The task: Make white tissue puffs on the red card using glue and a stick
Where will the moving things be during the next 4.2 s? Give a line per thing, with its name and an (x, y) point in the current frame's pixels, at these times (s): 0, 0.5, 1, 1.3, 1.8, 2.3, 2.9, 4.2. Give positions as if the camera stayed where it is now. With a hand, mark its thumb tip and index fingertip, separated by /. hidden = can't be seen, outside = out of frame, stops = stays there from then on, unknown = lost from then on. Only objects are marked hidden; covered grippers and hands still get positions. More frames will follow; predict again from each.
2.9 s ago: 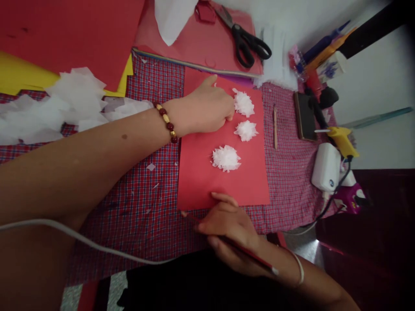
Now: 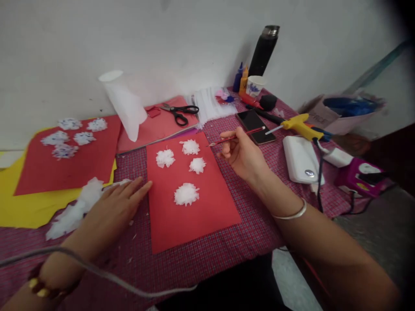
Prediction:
red pencil: (237, 136) (229, 144) (235, 139) (225, 146) (200, 159) (204, 152) (199, 167) (199, 166)
red card with four white tissue puffs: (188, 187) (194, 182) (197, 179) (194, 181) (190, 180) stops
left hand: (134, 198)/(151, 184) (159, 204)/(173, 195) (163, 202)/(178, 189) (168, 210)/(181, 201) (183, 253)/(193, 224) (171, 201)/(177, 189) stops
right hand: (236, 122)/(223, 135) (222, 134)/(214, 146) (227, 133)/(221, 142) (219, 140)/(214, 148) (198, 156)/(193, 159) (208, 148)/(201, 154) (192, 168)/(189, 168) (192, 166)/(189, 165)

